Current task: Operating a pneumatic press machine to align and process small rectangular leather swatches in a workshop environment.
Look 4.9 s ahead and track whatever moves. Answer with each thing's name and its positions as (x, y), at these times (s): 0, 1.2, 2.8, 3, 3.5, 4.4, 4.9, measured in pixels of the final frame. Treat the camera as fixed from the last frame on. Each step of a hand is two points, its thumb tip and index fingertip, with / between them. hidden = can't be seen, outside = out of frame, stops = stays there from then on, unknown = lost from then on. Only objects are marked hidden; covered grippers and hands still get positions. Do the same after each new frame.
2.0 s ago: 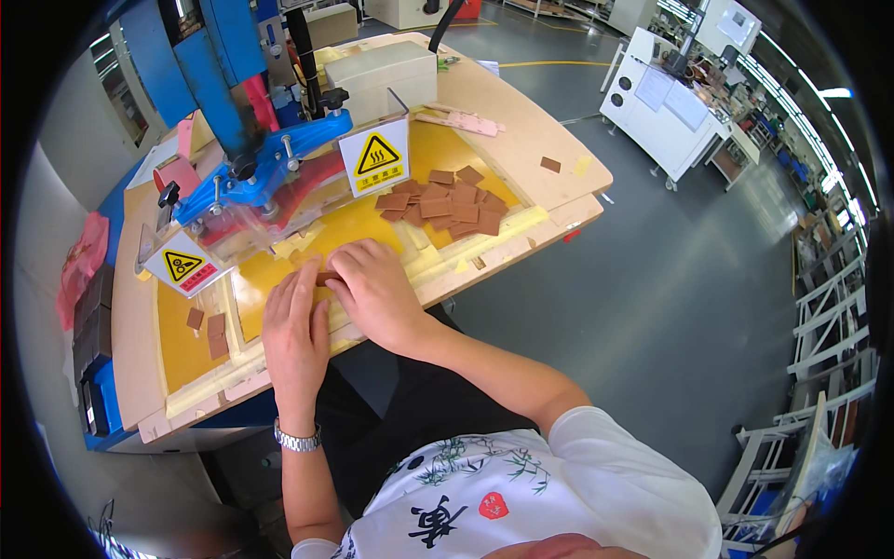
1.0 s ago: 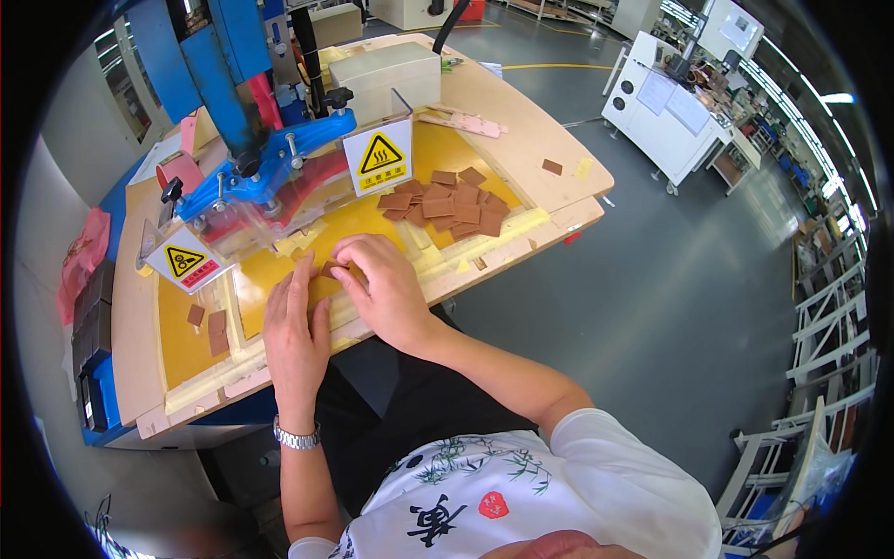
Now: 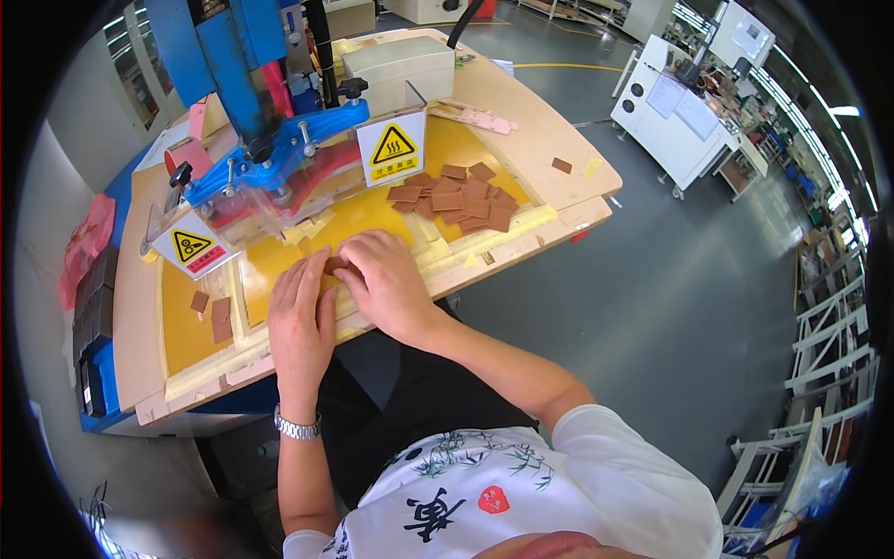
brown rectangular leather swatch: (337, 264) (335, 267) (327, 274) (324, 282) (313, 271) (311, 278) (309, 280)
left hand: (329, 289)/(323, 251) (329, 290)/(320, 254) (313, 286)/(314, 278) (317, 293)/(315, 285) (302, 277)/(296, 276) (303, 283)/(296, 283) (303, 284)/(296, 284)
right hand: (343, 265)/(345, 254) (341, 269)/(343, 258) (334, 282)/(337, 269) (331, 289)/(332, 276) (344, 229)/(339, 205) (341, 195)/(342, 199) (334, 193)/(336, 197)

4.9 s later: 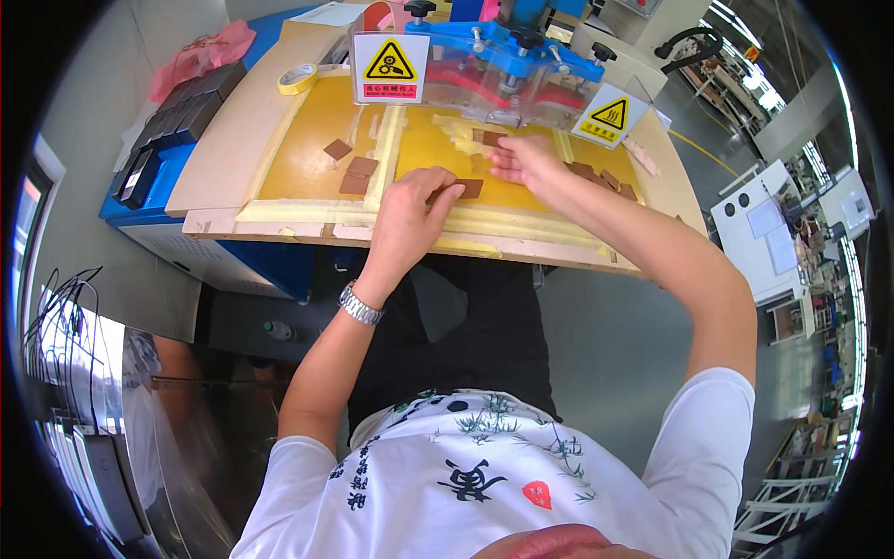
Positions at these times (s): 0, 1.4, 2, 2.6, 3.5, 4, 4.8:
brown rectangular leather swatch: (468, 187) hidden (486, 135) stops
brown rectangular leather swatch: (494, 138) (488, 134) hidden hidden hidden hidden (518, 206)
left hand: (461, 187)/(451, 184) (456, 158)/(463, 137) (474, 153)/(477, 128) (471, 154)/(480, 133) (464, 147)/(464, 135) (373, 169)/(373, 149) (338, 153)/(340, 140)
right hand: (503, 135)/(501, 140) (487, 153)/(492, 131) (500, 162)/(497, 140) (498, 164)/(496, 135) (500, 161)/(495, 136) (510, 201)/(500, 190) (502, 202)/(494, 196)

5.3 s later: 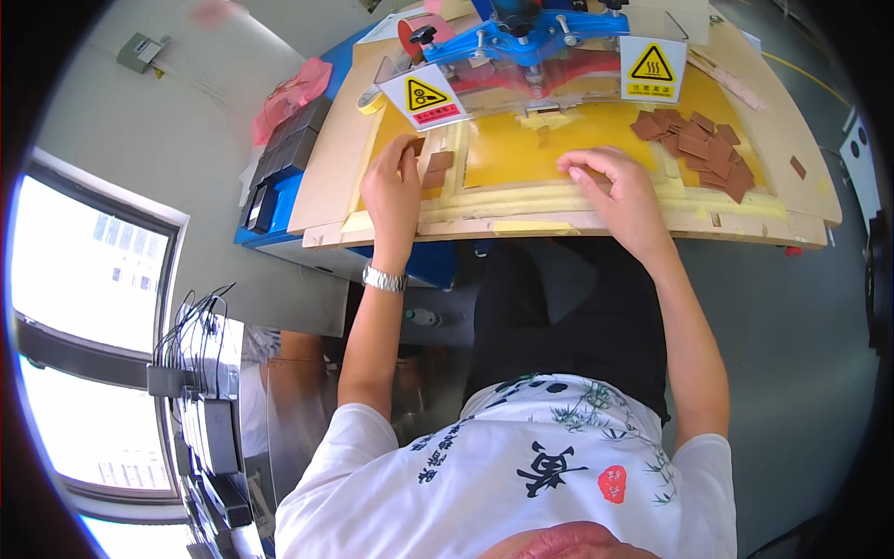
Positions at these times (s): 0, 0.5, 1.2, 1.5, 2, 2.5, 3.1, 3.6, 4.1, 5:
brown rectangular leather swatch: (415, 145) (523, 159) stops
left hand: (416, 150)/(418, 140) (517, 157)/(524, 149) (509, 156)/(509, 135) (513, 156)/(516, 146) (514, 156)/(518, 146) (515, 155)/(519, 146) (513, 155)/(518, 145) stops
right hand: (578, 172)/(571, 164) (587, 161)/(574, 134) (583, 172)/(578, 148) (577, 176)/(573, 153) (583, 166)/(576, 136) (590, 161)/(583, 135) (589, 156)/(588, 140) (591, 158)/(589, 141) (589, 159)/(587, 146) (590, 161)/(591, 154)

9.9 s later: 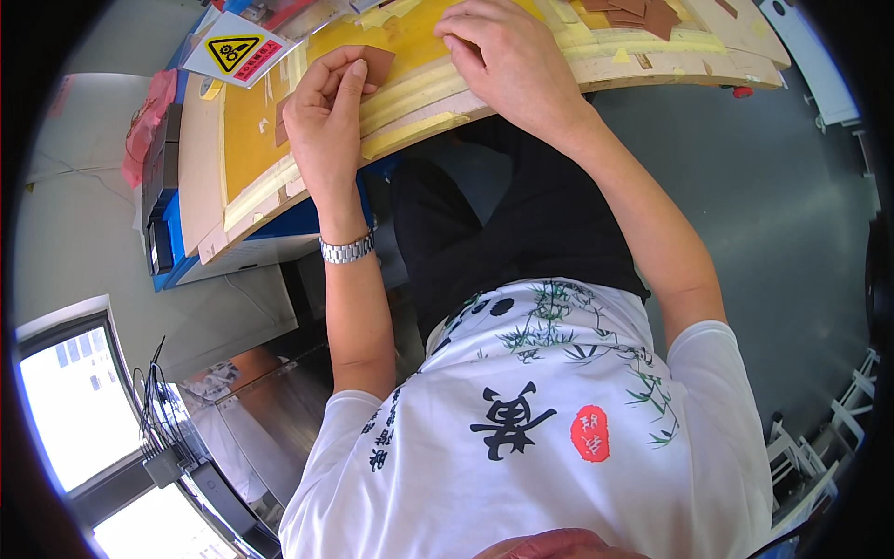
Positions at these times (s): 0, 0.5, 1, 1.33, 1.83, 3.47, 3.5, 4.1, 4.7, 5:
left hand: (361, 62)/(362, 49) (361, 62)/(362, 49) (362, 62)/(361, 48) (362, 62)/(362, 48) (362, 62)/(361, 48) (362, 61)/(361, 47) (362, 62)/(361, 48) (364, 65)/(367, 52) (372, 69)/(371, 56) (378, 74)/(375, 63)

